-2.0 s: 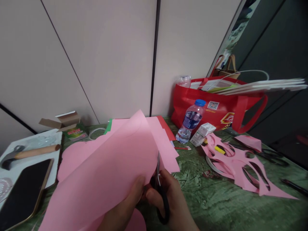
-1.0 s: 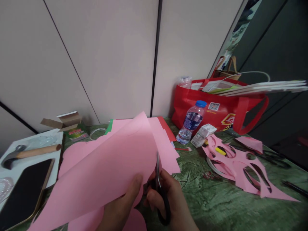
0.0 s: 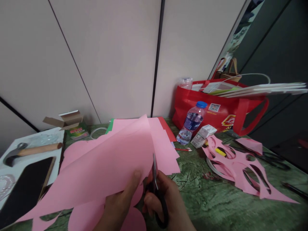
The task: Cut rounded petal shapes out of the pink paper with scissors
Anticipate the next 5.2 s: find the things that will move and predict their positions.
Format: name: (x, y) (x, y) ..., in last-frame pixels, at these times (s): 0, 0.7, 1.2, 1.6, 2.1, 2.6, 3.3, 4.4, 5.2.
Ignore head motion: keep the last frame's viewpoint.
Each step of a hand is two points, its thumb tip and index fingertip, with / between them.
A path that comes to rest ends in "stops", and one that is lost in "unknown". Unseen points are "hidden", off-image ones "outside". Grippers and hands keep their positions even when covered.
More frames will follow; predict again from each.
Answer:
pink paper sheet: (103, 169) (101, 168) (107, 165) (107, 165) (105, 164) (106, 162) (106, 159) (108, 158) (110, 155)
left hand: (135, 169)/(132, 177) (135, 167)/(129, 181) (142, 171)/(136, 180) (140, 171)/(136, 174) (140, 171)/(134, 175) (139, 170)/(133, 185) (138, 169)/(134, 186) (137, 172)/(133, 182) (136, 172)/(132, 181)
right hand: (139, 196)/(148, 186) (138, 196)/(145, 188) (141, 196)/(150, 172) (140, 197)/(149, 173) (142, 194)/(148, 174) (142, 195)/(148, 174) (139, 197)/(146, 174) (141, 194)/(147, 169) (142, 193)/(148, 171)

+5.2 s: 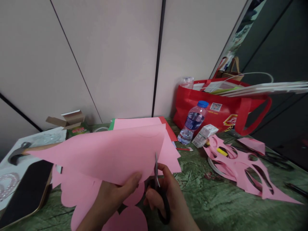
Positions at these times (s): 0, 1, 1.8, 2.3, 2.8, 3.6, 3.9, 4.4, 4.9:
pink paper sheet: (112, 155) (115, 153) (121, 154) (121, 153) (122, 152) (124, 153) (126, 154) stops
left hand: (137, 171)/(134, 180) (136, 169)/(133, 178) (143, 174)/(139, 191) (140, 173)/(137, 182) (140, 173)/(134, 185) (144, 173)/(143, 187) (144, 175)/(142, 193) (143, 175)/(141, 193) (143, 175)/(140, 188)
right hand: (143, 192)/(149, 170) (141, 196)/(148, 171) (141, 195)/(150, 166) (139, 196)/(149, 166) (141, 193)/(150, 167) (142, 193)/(147, 169) (141, 194)/(150, 166) (138, 198)/(148, 168) (140, 192)/(148, 168)

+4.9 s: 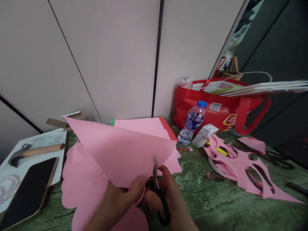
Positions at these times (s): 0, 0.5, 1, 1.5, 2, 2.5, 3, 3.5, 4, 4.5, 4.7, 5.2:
pink paper sheet: (127, 153) (128, 152) (128, 151) (130, 151) (133, 152) (129, 152) (133, 153) (136, 154) (136, 154) (137, 155) stops
left hand: (144, 175)/(141, 188) (142, 175)/(140, 178) (140, 175)/(134, 191) (140, 174)/(134, 190) (140, 170)/(135, 192) (143, 173)/(141, 190) (144, 173)/(141, 190) (144, 173)/(141, 189) (143, 173)/(139, 186) (140, 174)/(137, 179) (140, 174)/(136, 186) (139, 174)/(134, 189)
right hand: (140, 193)/(149, 169) (140, 196)/(148, 170) (140, 196)/(148, 170) (139, 196)/(147, 172) (137, 196)/(146, 174) (135, 195)/(147, 178) (137, 194)/(149, 182) (138, 193)/(148, 180) (138, 195)/(147, 182) (139, 195)/(144, 181) (139, 195)/(143, 182) (143, 196)/(144, 187)

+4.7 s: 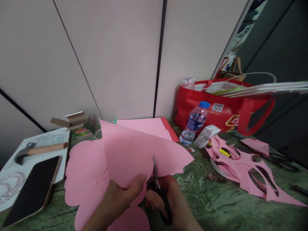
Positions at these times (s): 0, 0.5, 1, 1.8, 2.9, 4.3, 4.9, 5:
pink paper sheet: (140, 155) (141, 155) (144, 155) (146, 156) stops
left hand: (142, 174)/(138, 185) (141, 174)/(136, 188) (141, 171)/(136, 186) (143, 172)/(144, 172) (146, 173)/(147, 169) (145, 173)/(141, 179) (143, 172)/(139, 176) (144, 172)/(141, 173)
right hand: (141, 194)/(145, 181) (144, 195)/(146, 187) (144, 196)/(144, 189) (144, 195)/(147, 193) (143, 194)/(150, 189) (142, 193)/(150, 192) stops

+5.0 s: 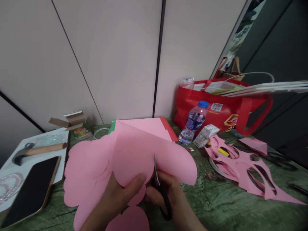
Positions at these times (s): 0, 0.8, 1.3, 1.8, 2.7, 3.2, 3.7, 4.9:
left hand: (143, 172)/(140, 173) (141, 171)/(138, 176) (139, 171)/(135, 179) (142, 166)/(141, 163) (142, 168)/(133, 156) (141, 168)/(139, 166) (140, 168)/(141, 173) (139, 164)/(139, 163)
right hand: (141, 191)/(147, 192) (143, 191)/(146, 193) (144, 192)/(147, 193) (140, 194)/(144, 194) (141, 197)/(144, 194) (142, 196)/(147, 195) (142, 196)/(146, 194) (143, 194)/(148, 199)

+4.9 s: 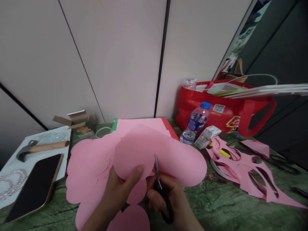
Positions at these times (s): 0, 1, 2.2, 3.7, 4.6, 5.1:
pink paper sheet: (153, 155) (160, 147) (158, 149) (157, 151) stops
left hand: (141, 163)/(141, 162) (146, 167)/(138, 151) (142, 167)/(136, 156) (146, 168)/(141, 179) (147, 168)/(144, 169) (146, 167)/(143, 164)
right hand: (145, 192)/(150, 198) (144, 196)/(149, 186) (145, 193)/(151, 193) (145, 196)/(148, 187) (145, 197)/(149, 189) (144, 195)/(150, 191)

